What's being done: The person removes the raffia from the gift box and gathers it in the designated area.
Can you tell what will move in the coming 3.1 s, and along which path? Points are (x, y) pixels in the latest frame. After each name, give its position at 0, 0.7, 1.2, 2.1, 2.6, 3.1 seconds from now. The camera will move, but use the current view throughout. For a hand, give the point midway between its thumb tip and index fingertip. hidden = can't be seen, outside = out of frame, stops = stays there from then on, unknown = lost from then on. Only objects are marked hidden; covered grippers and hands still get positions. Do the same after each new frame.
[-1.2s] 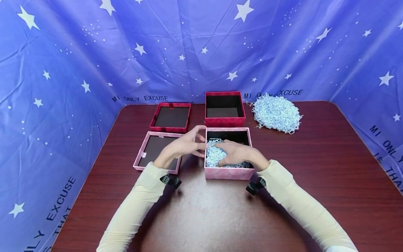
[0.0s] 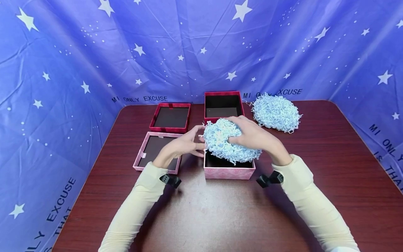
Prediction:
light blue raffia bunch: (231, 141) (238, 131) (262, 125) (292, 148) (298, 152) (299, 153)
right hand: (230, 129) (240, 119) (264, 114) (295, 135) (300, 143) (300, 144)

